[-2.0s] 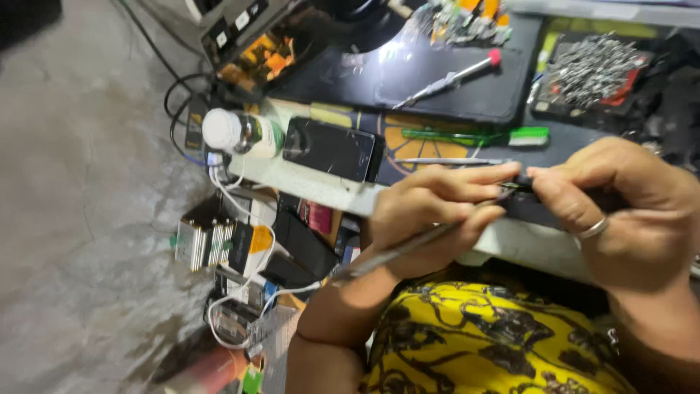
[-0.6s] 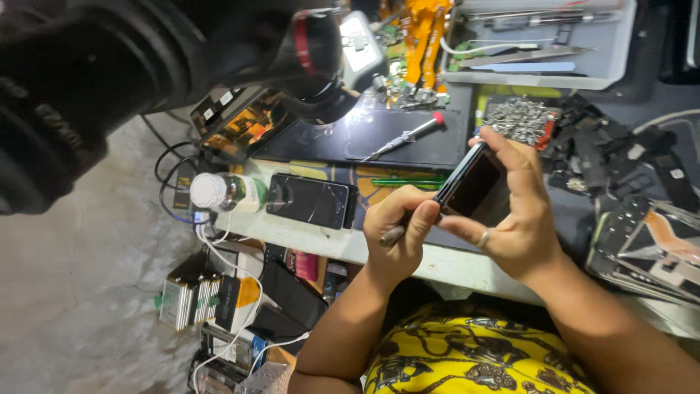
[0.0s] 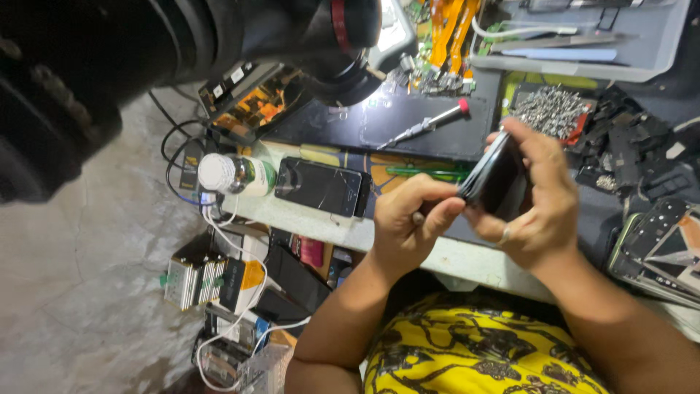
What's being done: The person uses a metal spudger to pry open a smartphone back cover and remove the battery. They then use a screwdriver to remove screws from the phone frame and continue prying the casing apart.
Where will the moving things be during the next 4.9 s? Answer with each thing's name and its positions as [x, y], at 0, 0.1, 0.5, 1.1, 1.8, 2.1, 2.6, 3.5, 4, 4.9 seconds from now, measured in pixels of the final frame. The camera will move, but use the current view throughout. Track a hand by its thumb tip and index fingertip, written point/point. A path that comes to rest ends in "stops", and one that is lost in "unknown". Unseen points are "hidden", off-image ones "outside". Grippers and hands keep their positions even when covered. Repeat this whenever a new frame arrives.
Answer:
dark smartphone with loose back cover: [494, 175] [514, 164] [525, 162] [517, 171] [534, 159] [534, 156] [533, 154] [523, 162] [516, 164] [509, 167]
craft knife with knurled metal handle: [420, 217] [421, 221] [465, 231] [383, 226] [427, 250] [431, 253] [432, 260] [417, 271] [402, 265] [414, 276]
left hand: [460, 204]/[457, 194] [463, 204]/[462, 191] [487, 204]/[486, 186] [389, 207]/[431, 193] [469, 213]/[453, 211] [471, 213]/[458, 210] [466, 220]/[463, 217] [455, 216]/[448, 224] [446, 215]/[438, 219] [447, 224]/[437, 227]
right hand: [463, 204]/[512, 124] [492, 196]/[541, 113] [534, 158]/[571, 128] [552, 149]/[588, 128] [564, 147]/[608, 136] [564, 149]/[606, 136] [567, 151]/[595, 133] [559, 156]/[578, 134] [555, 159]/[570, 134] [557, 156]/[569, 132]

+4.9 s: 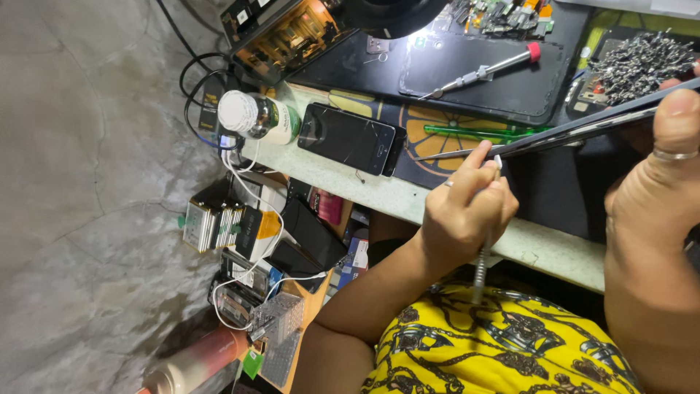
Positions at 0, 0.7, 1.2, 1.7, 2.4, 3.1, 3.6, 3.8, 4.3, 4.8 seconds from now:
craft knife with knurled metal handle: [486, 239] [475, 238] [453, 214] [385, 243] [495, 151] [502, 170] stops
thin flat metal spudger: [459, 153] [459, 153] [459, 153] [459, 153] [459, 153] [485, 173] [461, 180] [439, 177] [451, 182] [493, 193]
left hand: [507, 185]/[495, 188] [500, 177]/[490, 192] [491, 167]/[474, 176] [422, 174]/[418, 189] [477, 161]/[484, 138] [456, 172]/[477, 155] [473, 174]/[466, 164] [458, 177]/[451, 168] [465, 174]/[453, 166] [515, 183]/[504, 170]
right hand: [672, 111]/[689, 81] [672, 118]/[680, 92] [673, 110]/[681, 84] unknown

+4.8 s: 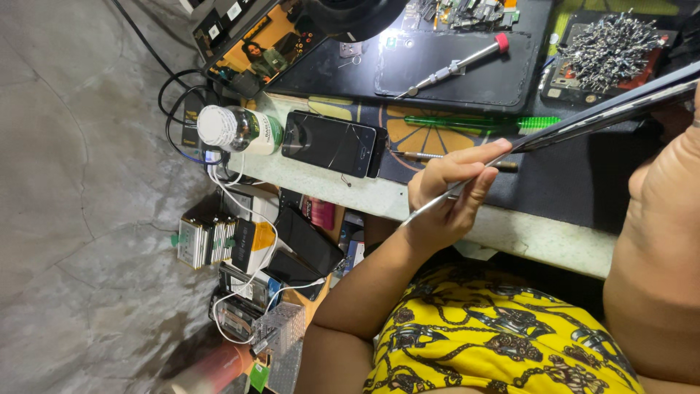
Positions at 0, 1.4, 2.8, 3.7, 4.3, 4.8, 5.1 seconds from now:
dark smartphone with loose back cover: hidden [605, 116] [524, 135] [516, 137] [511, 144] [514, 137] [535, 148]
thin flat metal spudger: [457, 188] [476, 212] [432, 196] [428, 237] [427, 257] [522, 263] [528, 312]
left hand: [492, 175]/[479, 163] [515, 176]/[511, 170] [432, 168]/[423, 168] [428, 193]/[420, 196] [427, 197]/[421, 202] [441, 185]/[441, 188] [449, 194]/[447, 207]

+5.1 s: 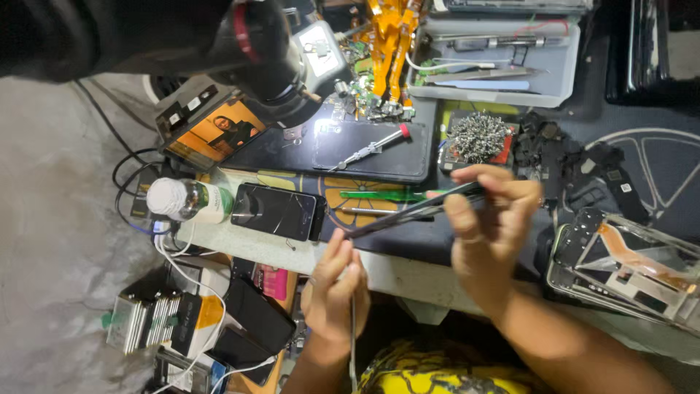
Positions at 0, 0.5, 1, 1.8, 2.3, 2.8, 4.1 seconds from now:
dark smartphone with loose back cover: [416, 210] [462, 238] [475, 231] [485, 231] [479, 235] [482, 235] [482, 229]
thin flat metal spudger: [353, 317] [391, 331] [414, 329] [392, 322] [371, 322] [365, 320] [344, 318]
left hand: [361, 251]/[357, 261] [396, 272]/[394, 280] [410, 262]/[411, 271] [411, 259]/[407, 281] [403, 262]/[392, 282] [404, 263]/[391, 281] [385, 271]/[372, 281]
right hand: [456, 206]/[491, 189] [504, 219]/[539, 215] [514, 218]/[543, 215] [525, 216]/[553, 214] [523, 218]/[551, 218] [527, 223]/[553, 223] [530, 219]/[560, 213]

